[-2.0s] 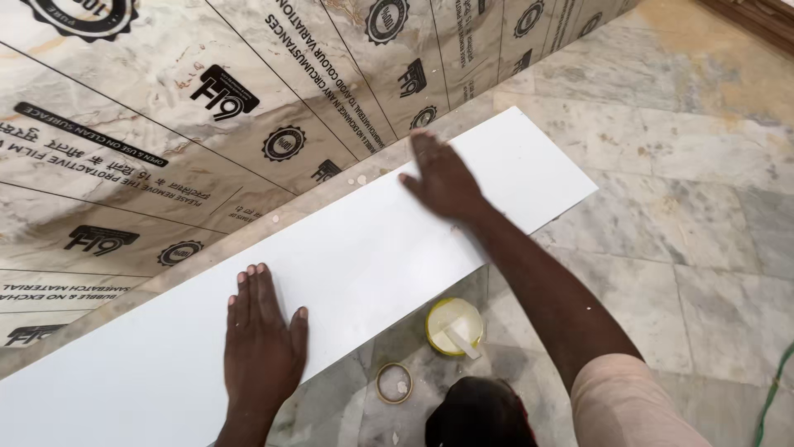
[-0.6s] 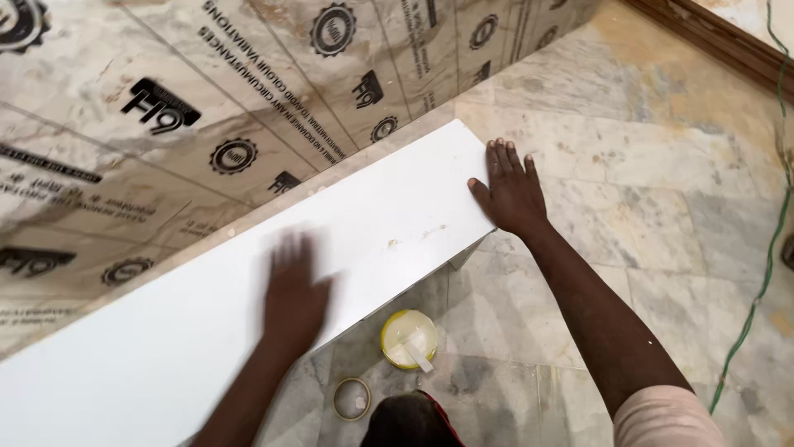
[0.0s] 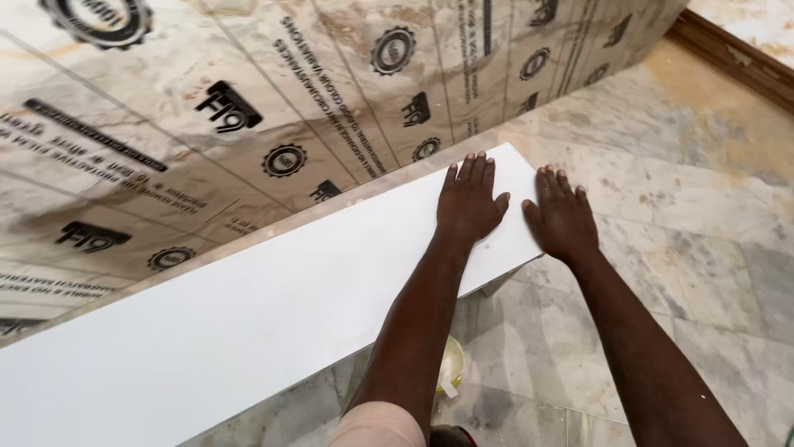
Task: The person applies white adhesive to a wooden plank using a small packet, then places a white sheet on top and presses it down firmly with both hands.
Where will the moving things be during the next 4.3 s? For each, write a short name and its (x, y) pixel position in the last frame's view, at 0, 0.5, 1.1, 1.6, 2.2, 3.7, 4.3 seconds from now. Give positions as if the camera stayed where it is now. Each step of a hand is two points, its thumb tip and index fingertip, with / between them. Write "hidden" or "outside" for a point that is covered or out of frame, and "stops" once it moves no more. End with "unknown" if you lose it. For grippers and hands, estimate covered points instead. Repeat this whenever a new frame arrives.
left hand: (508, 196)/(490, 159) (431, 224)/(409, 184) (227, 311)/(195, 273) (38, 403)/outside (313, 330)/(268, 289) (216, 331)/(188, 289) (34, 402)/outside
right hand: (528, 205)/(545, 172) (467, 215)/(485, 181) (289, 290)/(310, 243) (80, 444)/(93, 368) (348, 291)/(377, 242) (323, 310)/(349, 260) (322, 311)/(347, 260)

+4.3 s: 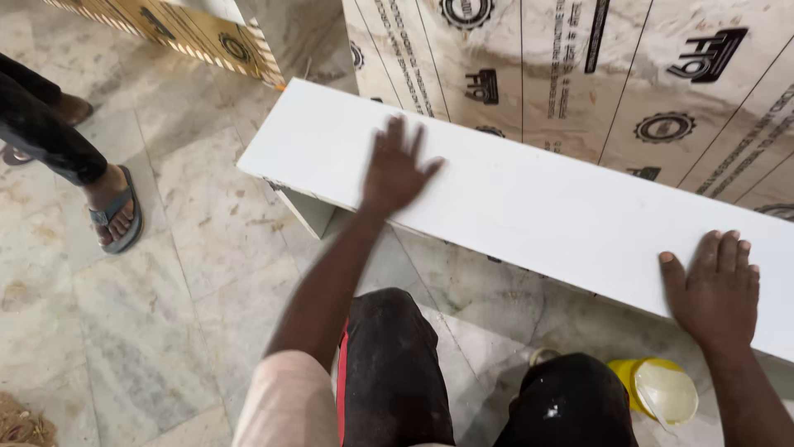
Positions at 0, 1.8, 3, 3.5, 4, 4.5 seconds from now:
left hand: (446, 165)/(421, 128) (351, 142)/(318, 110) (306, 106)/(287, 86) (502, 210)/(504, 167) (468, 197)/(474, 163) (613, 275)/(618, 225)
right hand: (666, 258)/(720, 237) (650, 251)/(675, 248) (644, 279)/(680, 257) (539, 222)/(569, 188) outside outside

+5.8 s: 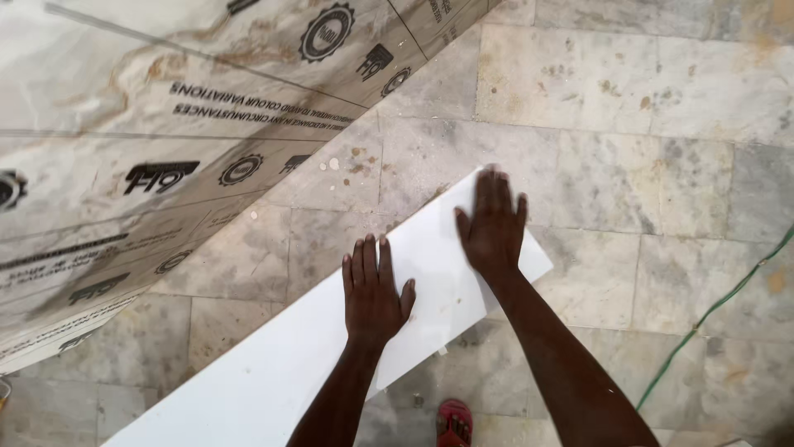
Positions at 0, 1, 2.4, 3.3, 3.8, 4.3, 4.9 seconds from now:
long white laminate sheet: (316, 354) (377, 339) (269, 426) outside outside outside outside
left hand: (412, 279)/(380, 241) (509, 198)/(513, 171) outside outside outside outside outside
right hand: (460, 209)/(487, 174) (509, 202)/(525, 180) (312, 341)/(293, 306) outside outside outside outside

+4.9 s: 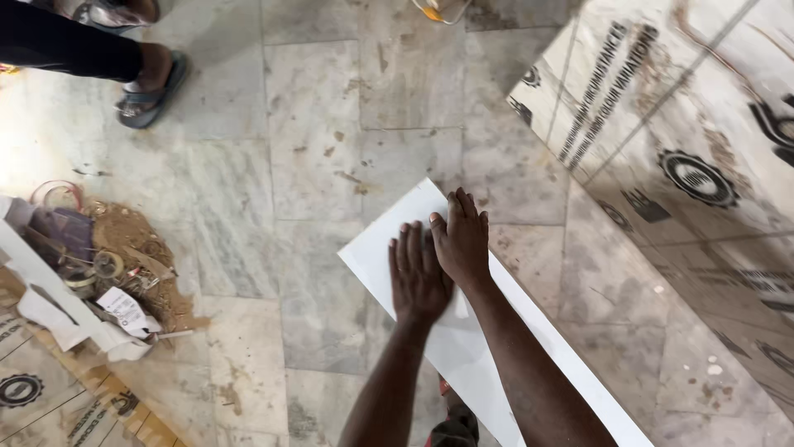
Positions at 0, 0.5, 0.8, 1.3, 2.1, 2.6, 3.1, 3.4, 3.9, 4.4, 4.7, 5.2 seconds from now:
long white laminate sheet: (521, 360) (498, 347) (497, 351) (471, 334) (481, 345) (465, 341) (453, 342) (450, 322) (451, 313) (454, 310) (458, 314) (463, 317)
left hand: (446, 258)/(424, 227) (448, 262)/(428, 231) (446, 258)/(426, 230) (450, 261)/(432, 234) (465, 278)/(455, 249) (467, 273)/(456, 240) (455, 272)/(439, 239) (373, 262)/(359, 264) (370, 251)/(368, 259) (371, 252)/(369, 258) (373, 250)/(371, 257) (370, 250)/(366, 249)
right hand: (434, 215)/(448, 189) (433, 207)/(434, 178) (434, 219)/(429, 181) (427, 212)/(420, 192) (436, 222)/(419, 209) (410, 233)/(410, 218) (417, 220)/(420, 188) (444, 208)/(472, 182) (446, 197)/(476, 175) (445, 197)/(473, 175) (448, 200)/(476, 174) (442, 203)/(471, 175)

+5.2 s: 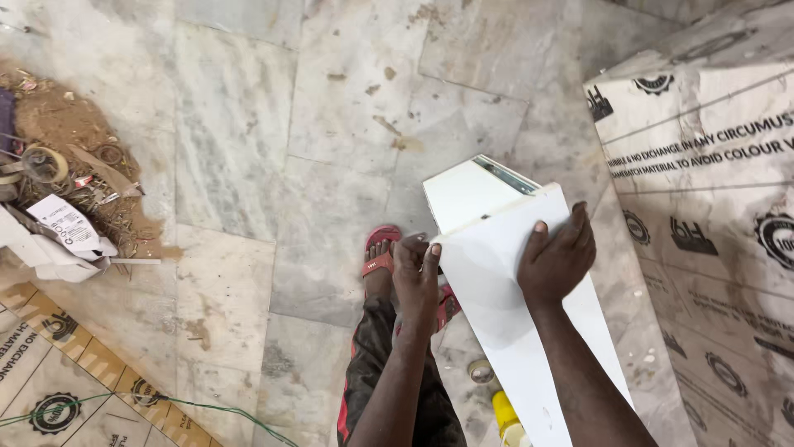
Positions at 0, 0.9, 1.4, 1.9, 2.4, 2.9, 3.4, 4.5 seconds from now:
long white laminate sheet: (543, 354) (555, 356) (601, 362) (636, 356) (704, 430) outside outside outside
left hand: (436, 248)/(426, 242) (477, 338)/(462, 315) (502, 233)/(496, 208) (516, 203)/(510, 191) (497, 202)/(484, 196) (511, 206)/(496, 203) (527, 201)/(504, 198) (543, 422)/(577, 406)
right hand: (539, 223)/(582, 204) (534, 213)/(580, 194) (528, 227)/(566, 207) (530, 225)/(553, 201) (557, 262)/(616, 243) (616, 326)/(659, 319) (537, 338)/(579, 335) outside

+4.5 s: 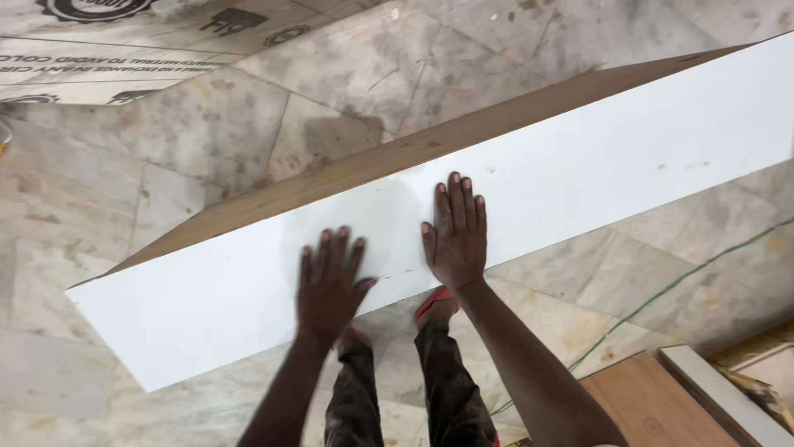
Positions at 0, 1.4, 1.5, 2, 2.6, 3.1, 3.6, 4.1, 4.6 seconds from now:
left hand: (382, 278)/(367, 236) (396, 272)/(383, 226) (420, 267)/(411, 220) (419, 275)/(406, 226) (411, 297)/(402, 257) (300, 314)/(259, 292) (410, 278)/(405, 233) (374, 239)/(349, 204) (334, 244)/(321, 212)
right hand: (426, 222)/(442, 184) (430, 219)/(446, 183) (431, 219)/(446, 183) (432, 218)/(448, 182) (429, 220)/(445, 184) (435, 228)/(453, 192) (437, 225)/(454, 190) (433, 220)/(448, 185) (399, 243)/(407, 202)

